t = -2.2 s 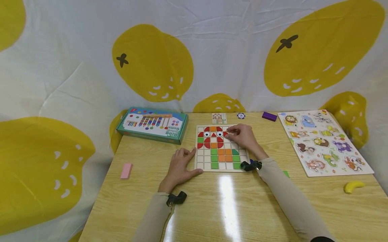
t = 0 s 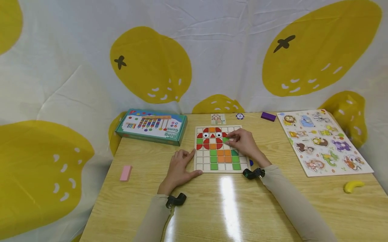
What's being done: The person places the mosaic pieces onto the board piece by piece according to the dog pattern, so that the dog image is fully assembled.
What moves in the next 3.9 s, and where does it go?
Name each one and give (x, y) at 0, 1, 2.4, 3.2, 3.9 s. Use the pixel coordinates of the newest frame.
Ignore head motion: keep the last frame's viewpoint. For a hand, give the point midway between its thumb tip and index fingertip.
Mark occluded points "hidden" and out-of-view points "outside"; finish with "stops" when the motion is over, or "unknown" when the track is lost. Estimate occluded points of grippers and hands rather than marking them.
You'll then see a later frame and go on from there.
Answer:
red quarter-circle mosaic piece: hidden (270, 175) (227, 145) stops
right hand: (227, 141) (269, 176) (226, 147) (249, 154) (255, 159)

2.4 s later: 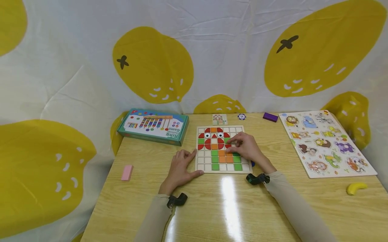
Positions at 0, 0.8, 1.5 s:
right hand: (228, 148) (251, 155) (256, 159)

